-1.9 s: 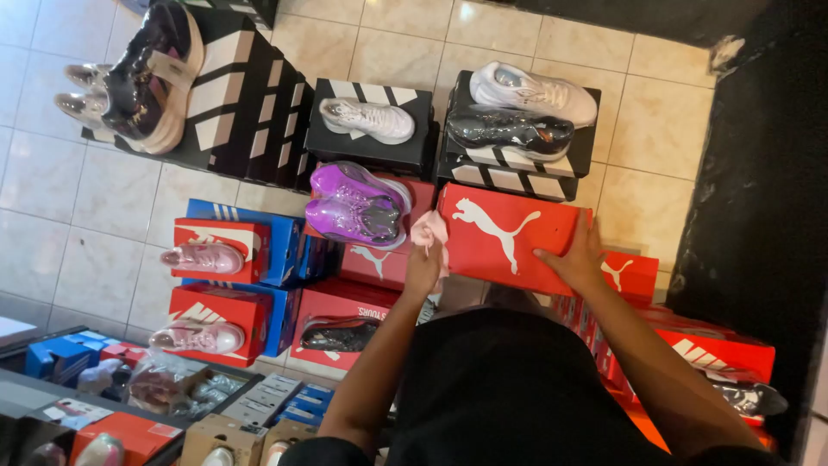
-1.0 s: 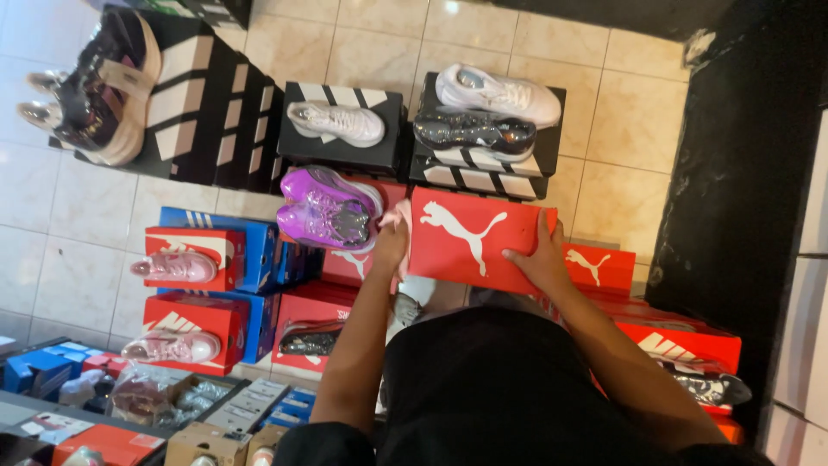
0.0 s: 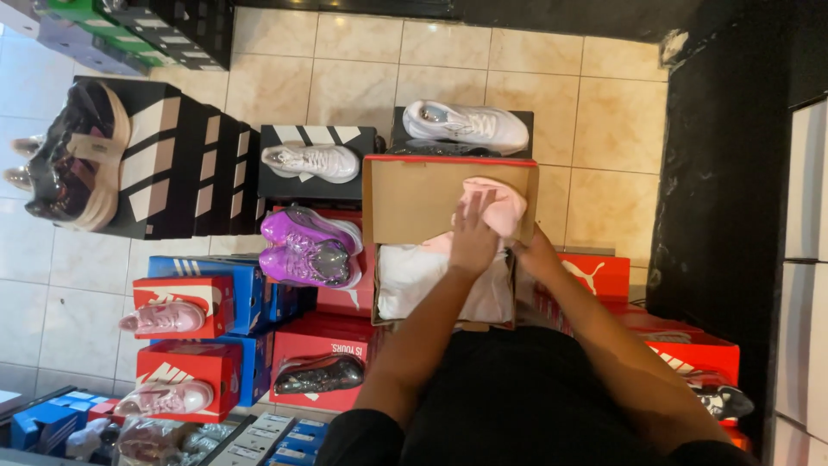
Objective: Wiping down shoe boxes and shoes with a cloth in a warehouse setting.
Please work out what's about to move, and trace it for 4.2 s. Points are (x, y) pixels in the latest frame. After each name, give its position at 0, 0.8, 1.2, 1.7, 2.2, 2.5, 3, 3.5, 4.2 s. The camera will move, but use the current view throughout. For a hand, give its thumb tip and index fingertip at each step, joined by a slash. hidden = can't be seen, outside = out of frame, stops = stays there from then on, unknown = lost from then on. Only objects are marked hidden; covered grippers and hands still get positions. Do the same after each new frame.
pink cloth: (495, 207) (399, 193) (492, 202) (505, 199) (474, 215) (348, 335) (353, 317) (452, 359) (588, 270)
red Puma shoe box: (446, 242) (448, 239) (444, 233) (440, 233) (449, 237) (438, 265) (431, 276) (551, 294) (632, 248)
left hand: (496, 222)/(495, 210) (418, 201)/(413, 181) (490, 216)/(490, 206) (515, 219)/(519, 204) (468, 236)/(469, 225) (342, 305)/(346, 316) (380, 283)/(369, 260) (496, 318)/(474, 286) (605, 245)/(580, 244)
right hand: (512, 237)/(515, 213) (514, 240)/(524, 216) (508, 235)/(514, 210) (506, 240)/(514, 218) (508, 243)/(519, 227) (511, 277)/(507, 250) (471, 290)/(500, 275) (622, 282)/(629, 277) (675, 249)/(673, 254)

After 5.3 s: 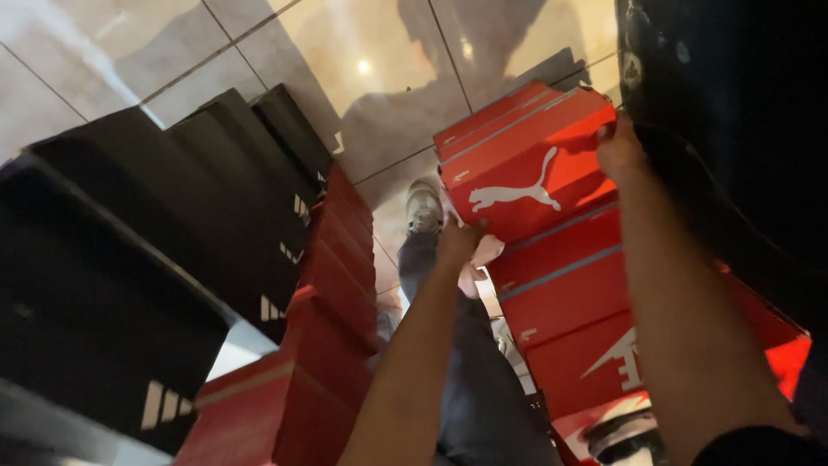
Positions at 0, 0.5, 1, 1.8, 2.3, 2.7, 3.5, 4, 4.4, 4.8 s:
pink cloth: (479, 256) (498, 245) outside (223, 412) (284, 299) (277, 312) (285, 310) (327, 302) (351, 319) (364, 334)
red Puma shoe box: (530, 179) (502, 157) stops
red Puma shoe box: outside outside outside outside (165, 389) (156, 394) (160, 396) (217, 357) (233, 380) (217, 413)
left hand: (483, 219)/(457, 212) (461, 225)/(459, 216) outside (172, 418)/(180, 411) (191, 322)/(196, 319) (209, 313)/(192, 310) (208, 316)/(193, 309) (241, 290)/(239, 289) (272, 318)/(260, 312) (263, 342)/(252, 338)
right hand: (604, 127)/(619, 112) (507, 182)/(509, 175) outside (196, 396)/(196, 394) (262, 288)/(269, 285) (261, 303)/(263, 302) (268, 304)/(276, 303) (312, 291)/(318, 296) (333, 305)/(341, 308) (341, 319)/(350, 319)

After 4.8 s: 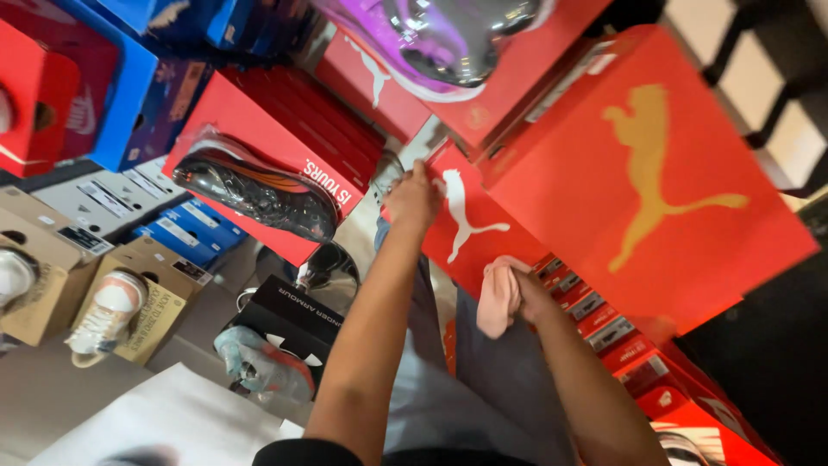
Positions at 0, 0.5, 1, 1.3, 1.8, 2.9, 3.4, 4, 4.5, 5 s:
pink cloth: (499, 296) (512, 462) outside (650, 419) (750, 388) (741, 410) (802, 445) (709, 350) (667, 365) (714, 398)
red Puma shoe box: (474, 220) (443, 375) (648, 433) (649, 319) (658, 321) (669, 383) (654, 382) (633, 328) (639, 352) (648, 345)
left hand: (438, 190)/(421, 168) (365, 359)/(322, 296) (568, 400)/(562, 296) (574, 251)/(557, 176) (589, 219)/(551, 169) (625, 291)/(547, 208) (613, 285)/(560, 214) (591, 247)/(558, 192) (598, 245)/(559, 192) (605, 233)/(564, 181)
right hand: (501, 264)/(496, 271) (507, 421)/(496, 418) outside/(657, 441) (719, 428)/(701, 388) (658, 365)/(746, 315) outside/(733, 266) outside/(802, 342) (657, 334)/(697, 309) (595, 435)/(590, 399) (683, 398)/(802, 353)

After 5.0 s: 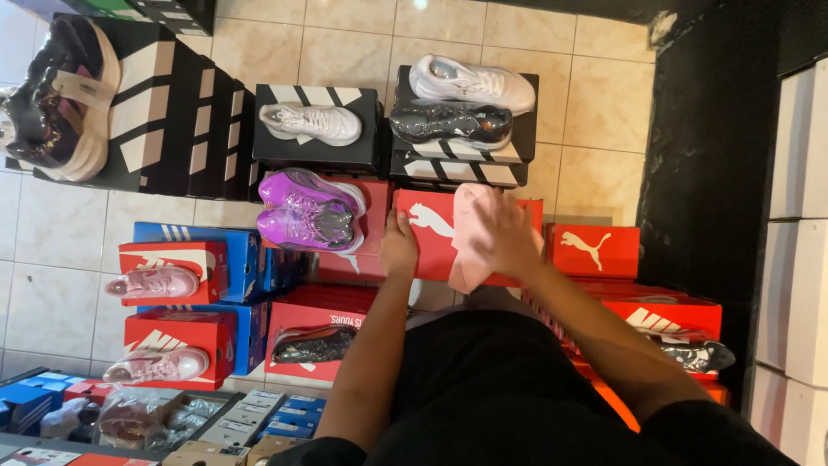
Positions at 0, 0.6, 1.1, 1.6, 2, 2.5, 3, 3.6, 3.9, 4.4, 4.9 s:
pink cloth: (474, 233) (435, 241) (517, 238) (472, 283) (403, 322) (361, 266) (408, 179) (541, 210) (392, 267) (393, 211) (512, 162)
red Puma shoe box: (466, 238) (466, 239) (463, 243) (472, 245) (465, 240) (446, 244) (460, 243) (455, 251) (459, 254) (465, 224) (460, 202)
left hand: (402, 213)/(395, 211) (398, 215)/(394, 209) (398, 217)/(392, 212) (409, 221)/(401, 217) (396, 217)/(384, 206) (348, 264)/(350, 245) (397, 169)/(391, 170) (541, 198)/(540, 193) (386, 257)/(372, 243) (389, 218)/(372, 202) (533, 185)/(545, 165)
right hand: (470, 241)/(471, 203) (427, 252)/(415, 223) (534, 219)/(536, 213) (471, 267)/(459, 260) (412, 281)/(403, 273) (462, 283)/(478, 254) (480, 276)/(528, 223) (478, 280)/(523, 229) (514, 266)/(530, 236) (540, 215)/(549, 188) (529, 209)/(531, 171)

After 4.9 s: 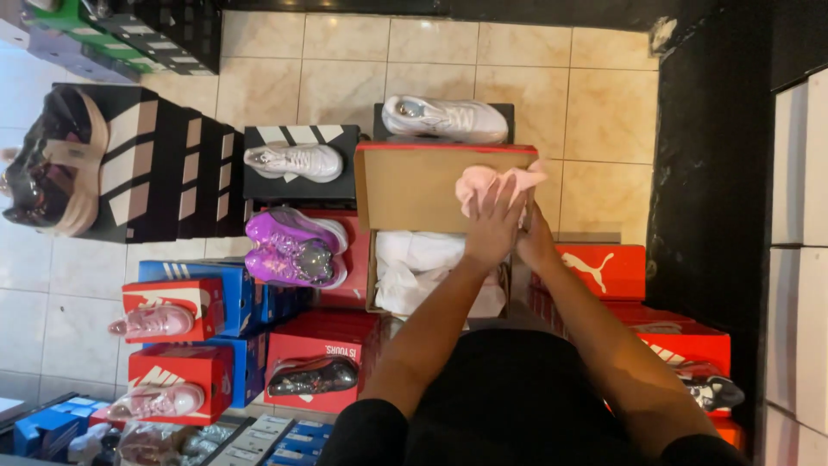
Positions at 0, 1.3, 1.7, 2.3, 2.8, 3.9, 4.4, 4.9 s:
pink cloth: (492, 188) (420, 178) (497, 208) (317, 345) (342, 330) (587, 291) (573, 333) (569, 321)
red Puma shoe box: (442, 230) (449, 228) (442, 232) (424, 288) (418, 296) (636, 268) (628, 289) (635, 281)
left hand: (515, 209)/(524, 189) (448, 182)/(442, 173) (511, 231)/(523, 213) (325, 313)/(329, 318) (363, 307)/(353, 291) (590, 262)/(581, 269) (578, 332)/(574, 311) (562, 308)/(566, 303)
right hand: (515, 233)/(515, 194) (521, 234)/(519, 194) (514, 237)/(521, 197) (492, 286)/(503, 264) (452, 291)/(482, 276) (678, 263)/(676, 267) (680, 266)/(677, 276) (683, 265)/(699, 260)

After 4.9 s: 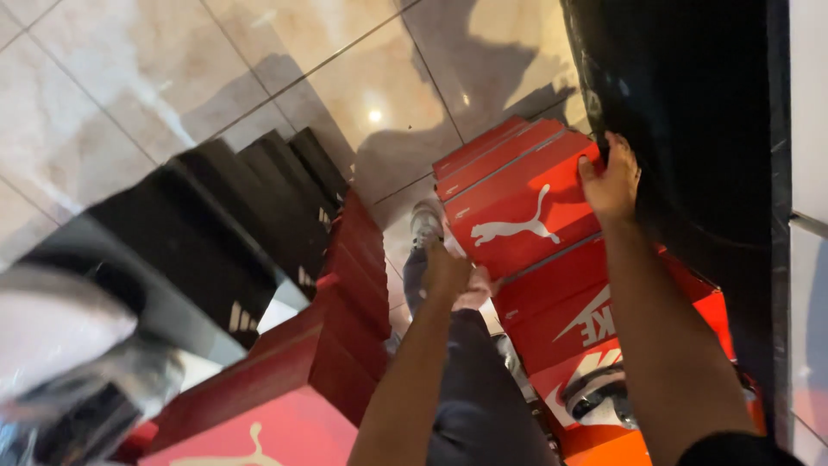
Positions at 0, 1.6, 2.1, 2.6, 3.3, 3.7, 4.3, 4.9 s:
pink cloth: (474, 287) (279, 354) (307, 322) (341, 305) (341, 305) (397, 266) (359, 325) (364, 426)
red Puma shoe box: (528, 210) hidden hidden hidden hidden hidden hidden (472, 244)
red Puma shoe box: hidden (194, 384) (234, 335) (283, 309) (295, 302) (323, 276) (320, 302) (314, 400)
left hand: (458, 277)/(463, 261) (205, 400)/(197, 389) (200, 392)/(193, 377) (225, 333)/(223, 334) (261, 322)/(255, 319) (264, 323)/(264, 315) (286, 325)/(284, 316) (268, 437)/(267, 422)
right hand: (584, 155)/(606, 132) (252, 350)/(269, 340) (275, 310)/(286, 310) (317, 301)/(325, 293) (342, 303)/(336, 305) (392, 268)/(394, 267) (340, 316)/(352, 310) (334, 420)/(358, 395)

